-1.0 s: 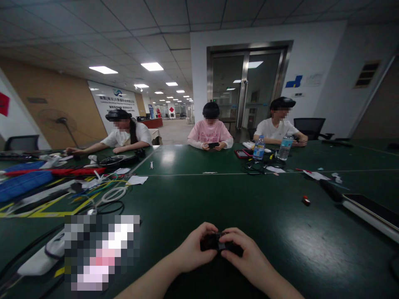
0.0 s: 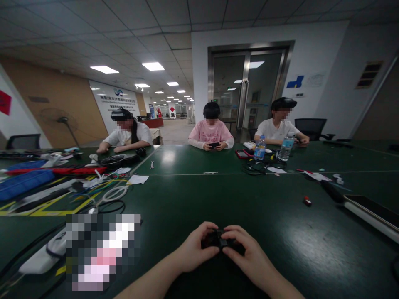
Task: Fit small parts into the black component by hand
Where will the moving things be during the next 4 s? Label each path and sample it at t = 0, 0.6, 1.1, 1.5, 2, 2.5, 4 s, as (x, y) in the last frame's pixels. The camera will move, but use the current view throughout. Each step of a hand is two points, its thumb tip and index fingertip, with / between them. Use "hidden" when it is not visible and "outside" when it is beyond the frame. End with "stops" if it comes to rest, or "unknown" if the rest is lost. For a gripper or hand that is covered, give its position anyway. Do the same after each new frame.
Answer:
small gray insert part: (224, 243) (236, 229) (248, 220) (251, 218) (249, 216) (234, 230) hidden
right hand: (226, 248)/(220, 240) (236, 234)/(232, 223) (245, 224)/(244, 213) (246, 221)/(248, 212) (249, 219)/(248, 214) (233, 234)/(230, 226) (227, 249)/(219, 244)

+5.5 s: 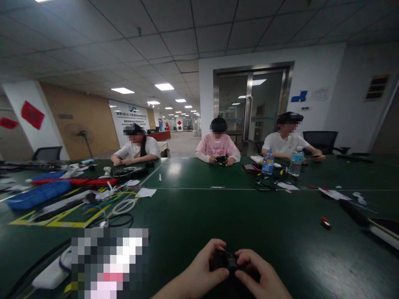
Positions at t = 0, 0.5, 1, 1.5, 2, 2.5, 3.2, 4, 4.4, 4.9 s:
small gray insert part: hidden hidden hidden hidden hidden hidden hidden hidden (232, 272) (248, 250)
left hand: (228, 279)/(227, 248) (227, 280)/(231, 258) (226, 281)/(231, 258) (225, 280)/(229, 256) (225, 279)/(230, 256) (227, 280)/(231, 256) (225, 277)/(228, 251) (225, 283)/(229, 253) (227, 285)/(232, 260) (226, 282)/(231, 260)
right hand: (237, 272)/(236, 270) (239, 276)/(237, 271) (240, 278)/(236, 270) (251, 249)/(252, 255) (250, 248)/(249, 254) (239, 276)/(232, 252) (239, 272)/(232, 262) (236, 276)/(229, 265) (238, 284)/(229, 271) (247, 254)/(244, 245)

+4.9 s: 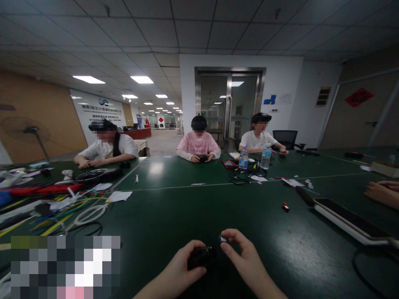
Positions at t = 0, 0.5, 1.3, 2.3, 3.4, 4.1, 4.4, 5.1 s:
small gray insert part: (223, 239) (235, 228) (226, 235) (207, 257) hidden hidden hidden hidden
left hand: (203, 273)/(208, 252) (203, 274)/(207, 251) (203, 275)/(207, 250) (203, 271)/(207, 250) (205, 265)/(207, 259) stops
right hand: (222, 243)/(220, 236) (235, 230)/(233, 225) (225, 240)/(223, 233) (213, 267)/(205, 256) (214, 263)/(209, 259) (214, 263)/(210, 260) (214, 263)/(210, 261) (214, 264)/(209, 257)

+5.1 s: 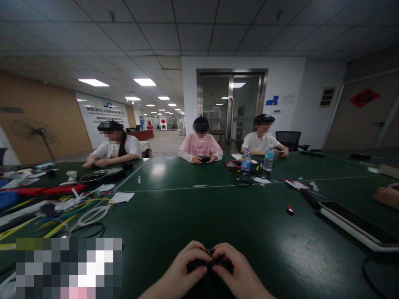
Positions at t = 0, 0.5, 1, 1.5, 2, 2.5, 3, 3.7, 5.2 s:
small gray insert part: hidden hidden (210, 264) (212, 263) (213, 258) (233, 235) (241, 230) (220, 249) (211, 260)
left hand: (206, 271)/(212, 263) (207, 271)/(210, 265) (204, 277)/(207, 247) (205, 279)/(208, 252) stops
right hand: (217, 268)/(211, 262) (217, 269)/(210, 262) (214, 272)/(207, 263) (214, 272)/(208, 261) (215, 264)/(211, 256) (232, 239)/(230, 228) (242, 231)/(240, 223) (219, 255)/(216, 245) (218, 268)/(210, 259)

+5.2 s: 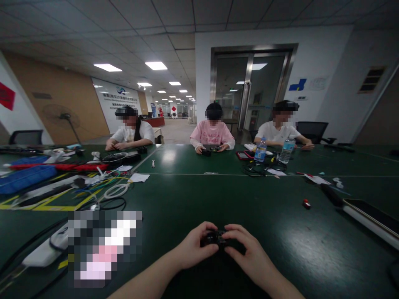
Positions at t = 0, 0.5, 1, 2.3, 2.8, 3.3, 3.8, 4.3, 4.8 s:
left hand: (217, 250)/(219, 233) (217, 252)/(219, 233) (215, 250)/(219, 229) (217, 250)/(222, 246) (217, 250)/(223, 240) (217, 250)/(222, 245) (218, 250)/(224, 247) (215, 254)/(219, 237) (214, 255)/(219, 227)

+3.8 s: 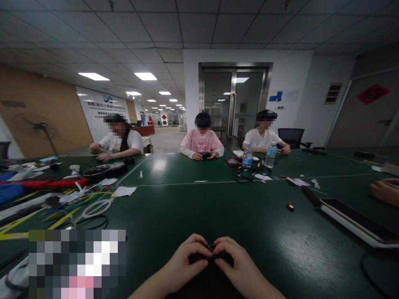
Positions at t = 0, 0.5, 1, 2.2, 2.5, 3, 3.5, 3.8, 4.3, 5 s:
small gray insert part: hidden hidden (211, 257) (212, 256) (212, 257) (211, 257) (211, 258) (211, 257) (212, 256) (229, 232)
left hand: (208, 264)/(213, 259) (205, 268)/(209, 249) (204, 270)/(208, 238) (207, 270)/(210, 247) stops
right hand: (219, 261)/(213, 258) (216, 264)/(209, 251) (216, 264)/(208, 255) (215, 263)/(208, 252) (214, 262)/(207, 253) (214, 265)/(208, 255) (215, 265)/(208, 256) (215, 265)/(208, 256) (215, 265)/(208, 255) (228, 235)/(227, 230)

